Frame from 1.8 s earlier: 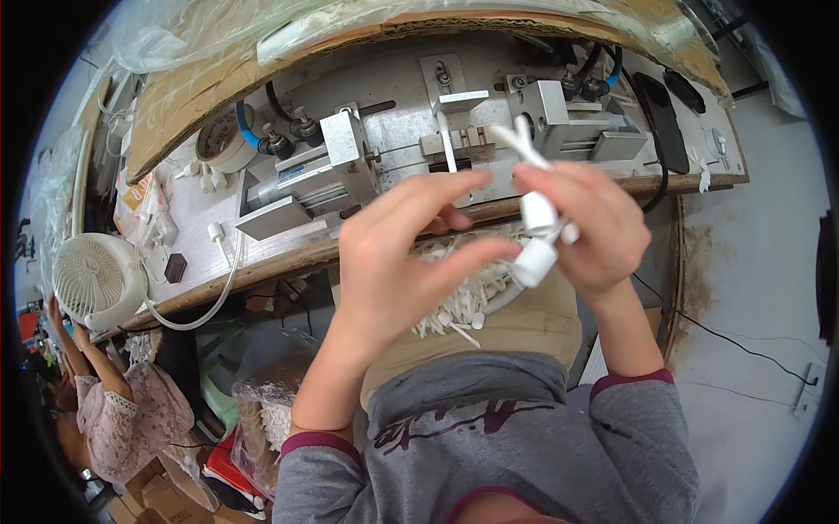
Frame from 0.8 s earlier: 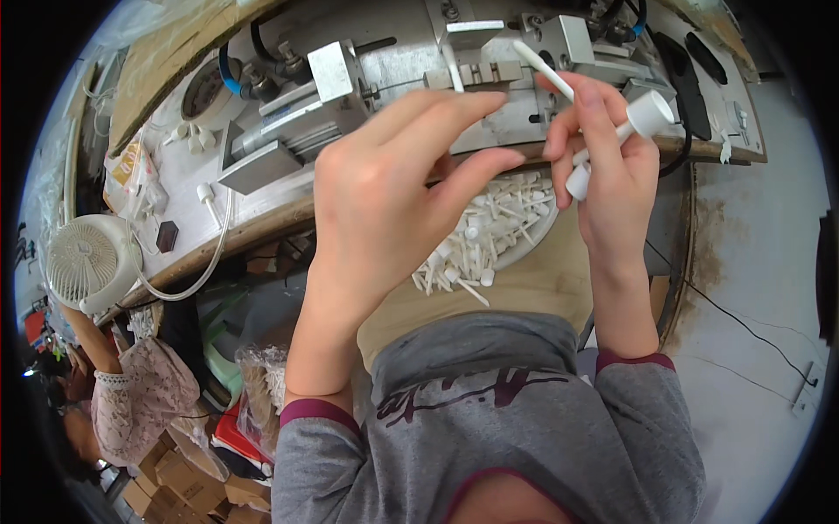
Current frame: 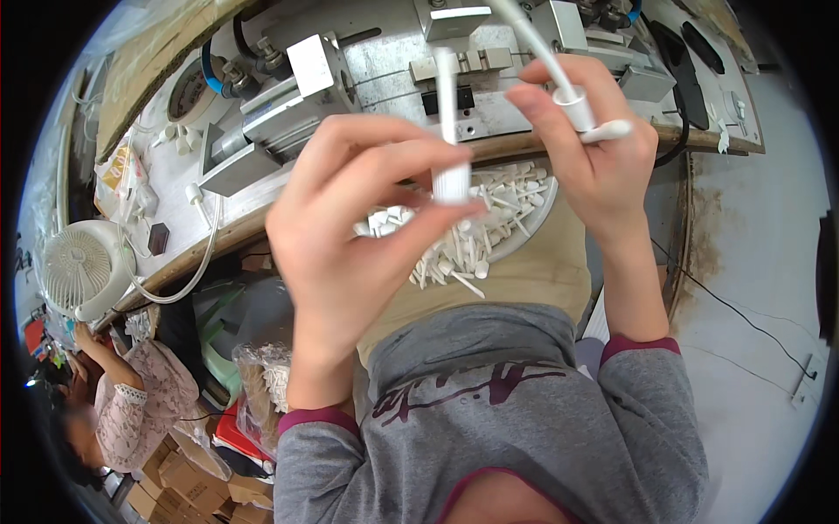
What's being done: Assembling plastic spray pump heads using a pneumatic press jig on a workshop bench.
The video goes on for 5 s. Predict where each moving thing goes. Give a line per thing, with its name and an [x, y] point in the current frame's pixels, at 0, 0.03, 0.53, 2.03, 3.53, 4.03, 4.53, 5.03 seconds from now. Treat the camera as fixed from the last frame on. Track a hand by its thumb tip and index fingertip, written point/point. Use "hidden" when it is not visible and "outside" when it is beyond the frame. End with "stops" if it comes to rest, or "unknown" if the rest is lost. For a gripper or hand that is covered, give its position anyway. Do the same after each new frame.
bunch of white capped stems: [570, 98] [584, 98] [591, 128] hidden hidden hidden hidden hidden
white plastic stem with cap: [448, 131] [439, 120] [446, 70] hidden hidden hidden hidden hidden
white plastic stem with cap: hidden hidden hidden hidden [604, 108] [550, 128] [442, 73] [430, 43]
white plastic stem with cap: hidden hidden hidden hidden [600, 22] [596, 81] [596, 78] [482, 38]
left hand: [453, 211]/[447, 143] [449, 185]/[444, 131] [464, 148]/[458, 107] [461, 163]/[454, 123] [447, 159]/[463, 120] [484, 173]/[488, 110] [451, 148]/[454, 117] [473, 142]/[486, 56]
right hand: [515, 90]/[521, 76] [521, 88]/[525, 83] [584, 100]/[532, 101] outside [582, 95]/[574, 49] [559, 133]/[554, 98] [594, 81]/[593, 46] outside/[451, 11]

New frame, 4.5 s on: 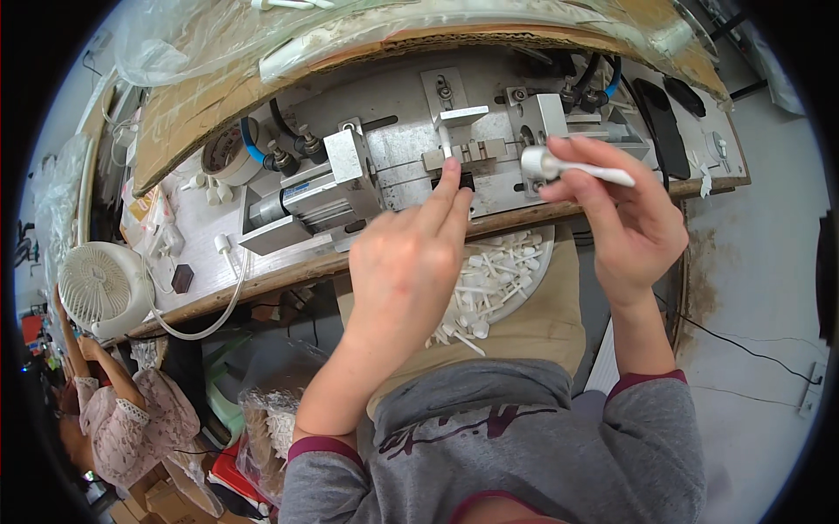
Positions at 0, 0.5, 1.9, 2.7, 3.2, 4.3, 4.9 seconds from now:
white plastic stem with cap: [572, 168] [481, 151] [447, 154] hidden hidden hidden hidden
bunch of white capped stems: hidden hidden hidden [546, 113] [615, 134] [537, 201] [578, 224]
white plastic stem with cap: hidden hidden hidden [446, 143] [456, 195] hidden hidden
white plastic stem with cap: hidden hidden hidden hidden hidden [474, 180] [450, 157]
left hand: [456, 226]/[459, 200] [473, 231]/[483, 173] [462, 228]/[462, 200] [458, 204]/[414, 109] [469, 246]/[467, 207] [484, 240]/[499, 191] [455, 228]/[462, 195]
right hand: [570, 170]/[570, 140] [463, 104]/[459, 123] outside [547, 91]/[507, 77] [613, 110]/[585, 88] [511, 189]/[492, 152] [549, 210]/[563, 178]

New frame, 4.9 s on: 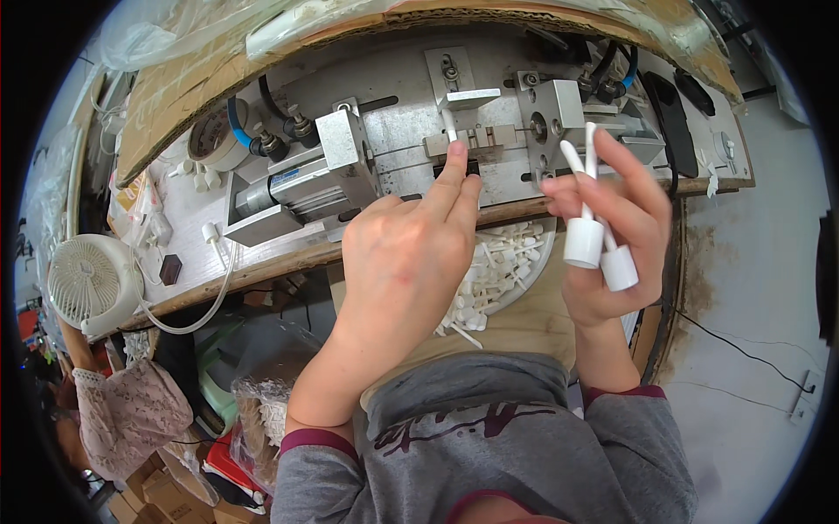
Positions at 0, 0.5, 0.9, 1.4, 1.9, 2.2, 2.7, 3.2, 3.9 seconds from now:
white plastic stem with cap: hidden [468, 189] [453, 143] [454, 160] [428, 236] [436, 270] [453, 297] hidden hidden
white plastic stem with cap: hidden [551, 225] [597, 181] [509, 168] [452, 158] [462, 169] hidden hidden hidden
left hand: [457, 218]/[465, 183] [468, 240]/[476, 194] [463, 217]/[467, 182] [457, 217]/[468, 185] [422, 292]/[427, 261] [421, 330]/[424, 295] [426, 246]/[401, 295] [433, 233]/[408, 291] outside
right hand: [562, 206]/[580, 172] [530, 217]/[527, 173] [558, 233]/[594, 146] [508, 224]/[517, 191] [474, 216]/[471, 191] [478, 216]/[462, 186] [480, 295]/[475, 273] [467, 288]/[460, 297] [497, 193]/[522, 189]

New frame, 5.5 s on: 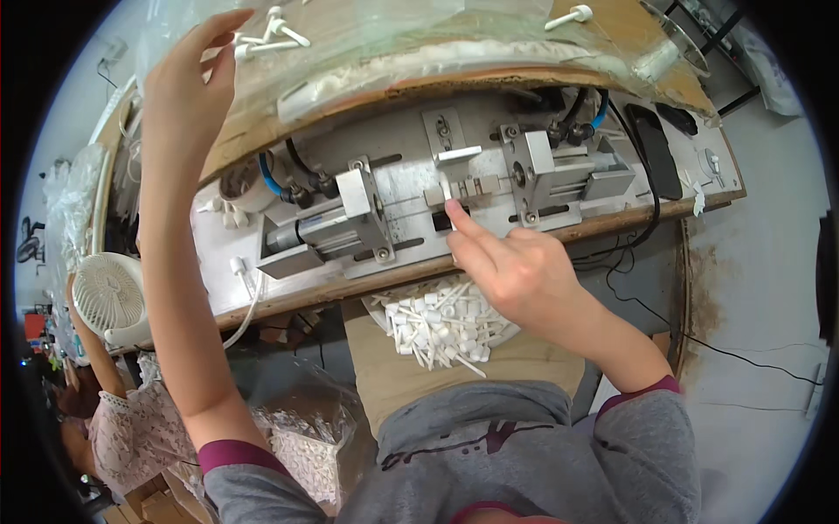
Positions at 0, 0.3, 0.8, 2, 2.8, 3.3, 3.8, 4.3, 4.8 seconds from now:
white plastic stem with cap: [450, 203] [447, 189] [460, 255] hidden hidden hidden hidden hidden hidden
bunch of white capped stems: [269, 35] [294, 42] [314, 30] [454, 10] [472, 254] [355, 280] [369, 268] stops
white plastic stem with cap: hidden hidden hidden hidden [555, 203] [454, 222] [446, 186] hidden hidden
white plastic stem with cap: hidden hidden hidden hidden hidden hidden hidden [467, 225] [445, 187]
left hand: [220, 55]/[245, 16] [235, 70]/[300, 15] [273, 36]/[296, 17] [438, 19]/[434, 1] [470, 254]/[490, 216] [351, 236]/[379, 215] [332, 224]/[370, 235] [368, 234]/[407, 217] [360, 234]/[397, 225]
right hand: [483, 259]/[475, 241] [477, 255]/[478, 244] [480, 290]/[483, 260] [652, 160]/[691, 152] [481, 269]/[501, 205] [463, 274]/[452, 240] [467, 252]/[455, 223] [480, 275]/[477, 247] [476, 252]/[467, 232]

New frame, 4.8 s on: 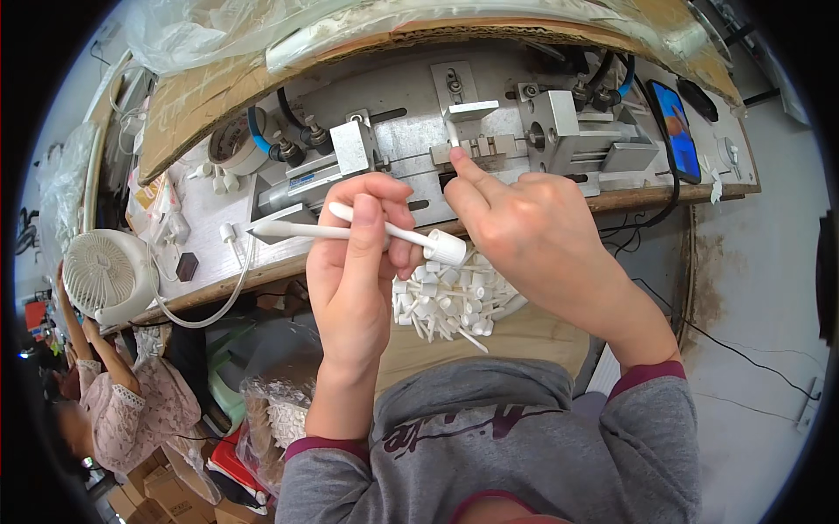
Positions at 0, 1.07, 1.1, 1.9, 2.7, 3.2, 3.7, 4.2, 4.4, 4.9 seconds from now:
white plastic stem with cap: hidden [357, 224] [359, 221] [443, 180] [459, 174] hidden hidden hidden hidden hidden
white plastic stem with cap: hidden hidden hidden outside [526, 119] [457, 154] [462, 166] [467, 217] hidden hidden
left hand: [356, 195]/[399, 185] [418, 252]/[398, 177] [420, 255]/[399, 175] [459, 235]/[449, 201] [459, 218]/[451, 175] outside outside outside outside outside
right hand: [487, 219]/[478, 197] [468, 237]/[465, 206] [468, 237]/[465, 205] outside [528, 196]/[535, 147] [476, 222]/[473, 203] [478, 225]/[477, 194] outside outside outside

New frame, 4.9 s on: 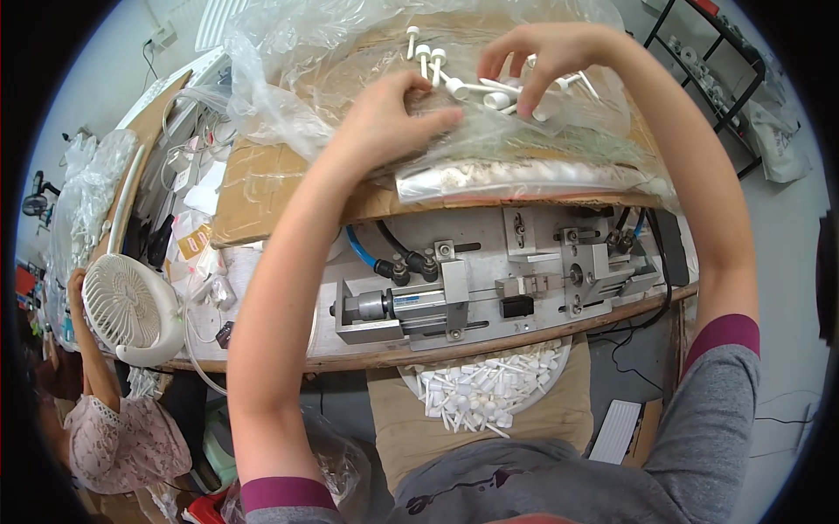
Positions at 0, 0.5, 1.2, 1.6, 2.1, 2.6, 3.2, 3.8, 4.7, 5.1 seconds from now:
pile of white capped stems: [505, 89] [554, 94] [454, 151] [454, 151] [454, 151] [454, 151] [454, 151] [454, 151] [502, 97] [550, 109]
white plastic stem with cap: hidden hidden hidden hidden hidden hidden [507, 298] [519, 278] hidden hidden
white plastic stem with cap: hidden hidden hidden hidden hidden hidden [631, 96] [634, 278] [516, 281] [518, 277]
left hand: [458, 114]/[421, 91] [476, 51]/[446, 41] [474, 60]/[472, 49] [442, 72]/[441, 62] [522, 48]/[518, 41] [610, 281]/[595, 268] [516, 356]/[522, 337] [520, 337]/[525, 315] stops
right hand: [525, 99]/[488, 75] [581, 97]/[539, 58] [535, 42]/[529, 41] [538, 61]/[532, 47] [549, 80]/[548, 60] [563, 60]/[559, 50] [646, 101]/[625, 83] [640, 252]/[632, 262] [530, 111]/[506, 83] [540, 75]/[531, 59]

